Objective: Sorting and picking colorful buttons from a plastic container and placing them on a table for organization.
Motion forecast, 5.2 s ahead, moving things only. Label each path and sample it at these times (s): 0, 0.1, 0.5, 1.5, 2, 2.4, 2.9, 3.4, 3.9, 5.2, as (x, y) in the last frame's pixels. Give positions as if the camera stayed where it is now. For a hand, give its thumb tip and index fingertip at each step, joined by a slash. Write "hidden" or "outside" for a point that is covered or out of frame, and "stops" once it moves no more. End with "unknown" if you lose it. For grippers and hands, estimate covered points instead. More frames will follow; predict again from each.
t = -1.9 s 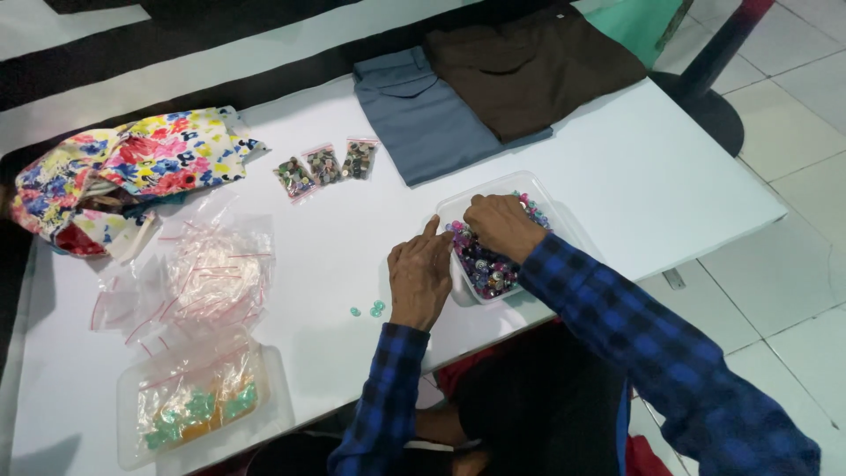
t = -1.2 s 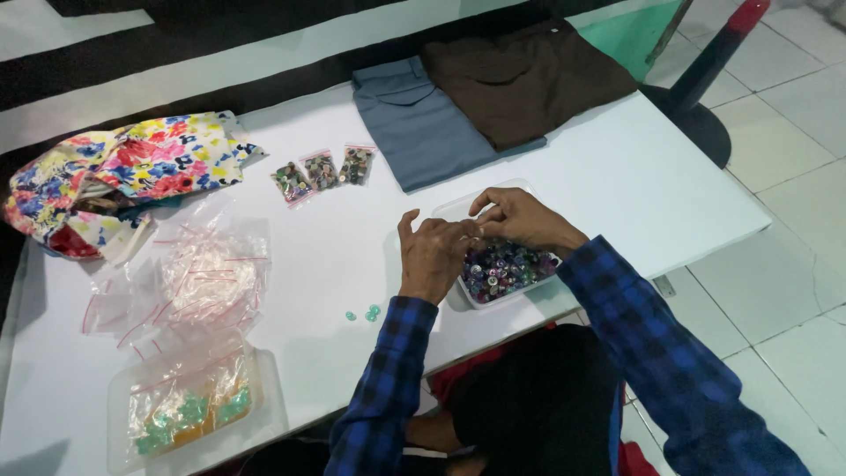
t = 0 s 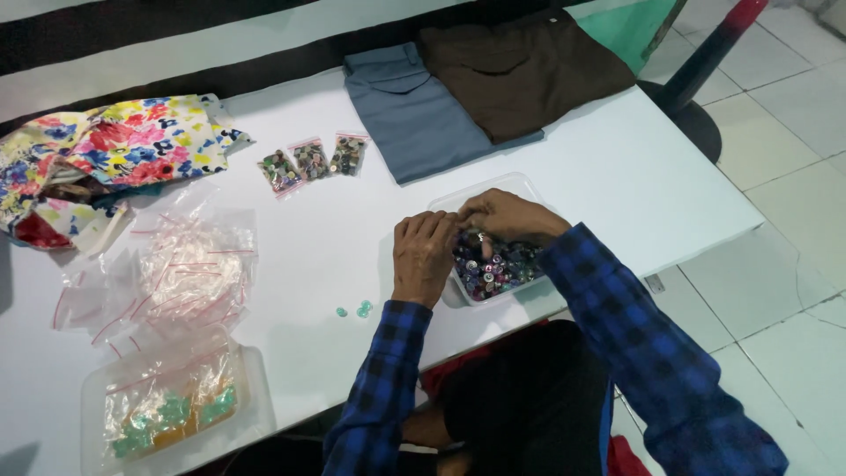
right hand: (472, 224)/(454, 227) (475, 210)/(457, 214) (487, 222)/(474, 213) (470, 223)/(467, 218) (465, 223)/(462, 215) (465, 226)/(462, 223) (475, 218)/(465, 220) (504, 209)/(494, 212) (494, 204)/(484, 202) (482, 221)/(471, 211)

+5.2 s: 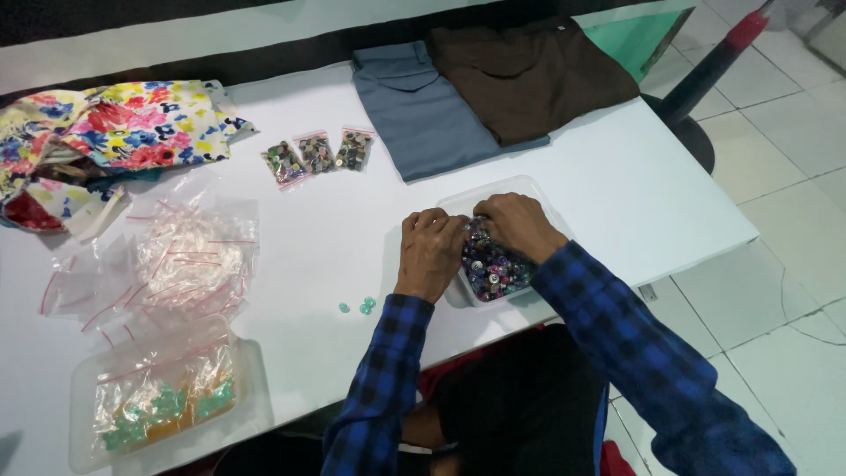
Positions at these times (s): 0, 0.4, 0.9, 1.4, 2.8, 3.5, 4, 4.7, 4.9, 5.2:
left hand: (465, 230)/(468, 222) (465, 229)/(468, 220) (466, 231)/(468, 222) (467, 230)/(468, 223) (351, 335)/(350, 331) (352, 343)/(347, 323) (351, 340)/(343, 324) (319, 327)/(321, 300) (326, 329)/(333, 301) (331, 331)/(341, 301)
right hand: (486, 223)/(475, 212) (496, 213)/(488, 209) (489, 221)/(495, 215) (487, 207)/(482, 200) (369, 334)/(365, 332) (367, 339)/(367, 316) (367, 339)/(364, 315) (365, 312)/(363, 292) (364, 310)/(359, 294) (364, 307)/(353, 292)

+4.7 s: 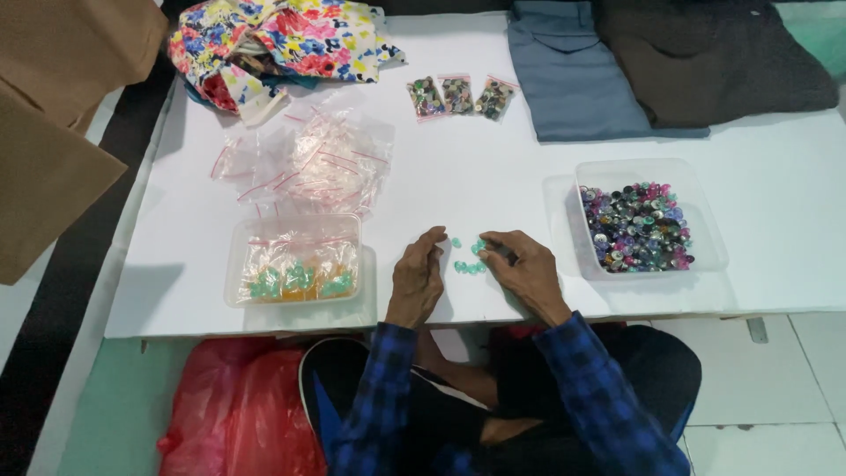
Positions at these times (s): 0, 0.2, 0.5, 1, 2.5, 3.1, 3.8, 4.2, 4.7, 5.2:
left hand: (434, 255)/(443, 230) (441, 257)/(455, 234) (444, 260)/(461, 236) (460, 272)/(452, 239) (598, 223)/(612, 211) (607, 214)/(625, 195) (599, 228)/(598, 219) (475, 271)/(473, 262) (464, 265)/(457, 256) (458, 268)/(461, 256)
right hand: (480, 252)/(482, 235) (477, 251)/(475, 236) (480, 248)/(473, 232) (474, 272)/(478, 242) (625, 214)/(625, 209) (644, 209)/(629, 188) (607, 221)/(601, 205) (477, 266)/(471, 254) (474, 262)/(474, 237) (472, 262)/(468, 245)

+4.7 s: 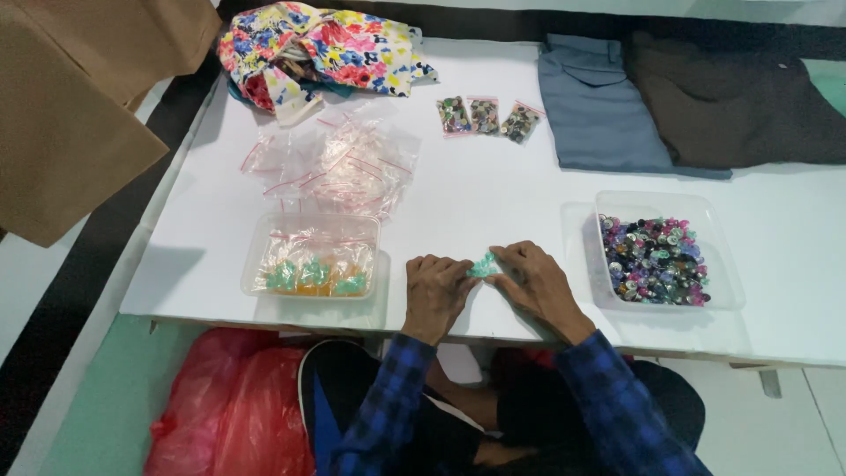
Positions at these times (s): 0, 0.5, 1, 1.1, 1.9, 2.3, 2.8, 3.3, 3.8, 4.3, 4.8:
small clear zip bag with red seal: hidden hidden hidden hidden (406, 156) (459, 223) (495, 253) (490, 251) (502, 246) (506, 289) (513, 289)
left hand: (480, 277)/(474, 268) (473, 280)/(478, 269) (456, 262)/(459, 249) (432, 251)/(437, 235) (418, 240)/(420, 221) (450, 235)/(428, 211) (511, 259)/(482, 243) (484, 245)/(481, 254) (484, 261)/(486, 237) (485, 308)/(501, 289) (476, 297)/(499, 288)
right hand: (490, 276)/(492, 251) (488, 276)/(485, 259) (491, 268)/(490, 243) (483, 246)/(482, 234) (425, 156)/(419, 152) (473, 243)/(465, 239) (519, 246)/(514, 242) (505, 257)/(509, 246) (521, 265)/(514, 268) (522, 306)/(511, 306) (539, 316)/(515, 308)

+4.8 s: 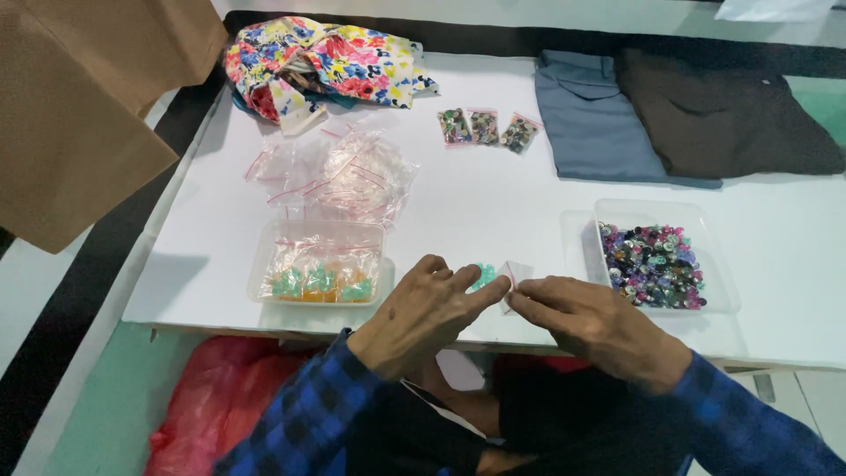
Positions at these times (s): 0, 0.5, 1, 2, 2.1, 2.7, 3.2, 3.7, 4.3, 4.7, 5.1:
small clear zip bag with red seal: (512, 287) (497, 309) (487, 305) (467, 310) (461, 306) (444, 264) (460, 265) (465, 261) (455, 248) (455, 250) (458, 257)
small bunch of teal buttons: (480, 277) (480, 277) (480, 277) (480, 277) (480, 277) (480, 277) (480, 277) (475, 251) (457, 249) (459, 247) (447, 250)
left hand: (475, 295)/(498, 287) (471, 313)/(497, 306) (468, 317)/(480, 300) (464, 306)/(462, 301) (457, 297)/(460, 292) (436, 263)/(442, 262) (451, 265)/(454, 259) (456, 261)/(457, 253) (440, 255)/(442, 246) (441, 256)/(443, 246) (449, 257)/(449, 249)
right hand: (537, 313)/(514, 304) (523, 308)/(497, 300) (510, 317)/(489, 308) (495, 308)/(482, 303) (489, 305)/(474, 296) (504, 271)/(501, 252) (495, 270)/(491, 264) (481, 253)/(473, 246) (489, 275)/(482, 257) (499, 266)/(490, 255) (469, 251)/(458, 231)

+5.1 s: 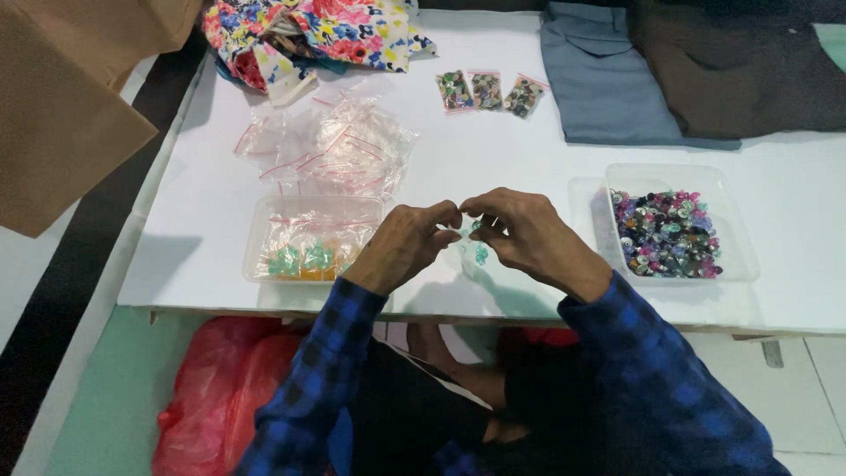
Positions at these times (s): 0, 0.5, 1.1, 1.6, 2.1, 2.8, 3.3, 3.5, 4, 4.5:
small clear zip bag with red seal: (464, 238) (438, 224) (448, 230) (465, 235) (437, 228) (443, 233) (455, 234) (453, 233) (456, 224) (466, 232)
cluster of teal buttons: (480, 251) (480, 251) (480, 251) (480, 251) (486, 262) (486, 255) (457, 216) (448, 237) (441, 248) (463, 243)
small bunch of teal buttons: (451, 231) (436, 236) (445, 240) (462, 246) (438, 239) (442, 242) (456, 242) (452, 241) (450, 250) (467, 244)
left hand: (454, 238)/(454, 229) (426, 226)/(429, 214) (436, 230)/(439, 220) (453, 238)/(456, 229) (424, 231)/(425, 221) (431, 237)/(432, 226) (445, 236)/(446, 226) (443, 235)/(444, 226) (456, 240)/(456, 192) (477, 235)/(456, 229)
right hand: (475, 231)/(463, 210) (492, 242)/(477, 229) (517, 236)/(504, 230) (480, 225)/(472, 215) (489, 281)/(493, 259) (489, 261)/(482, 250) (462, 222)/(457, 204) (460, 225)/(452, 203) (471, 237)/(467, 232) (490, 234)/(489, 191)

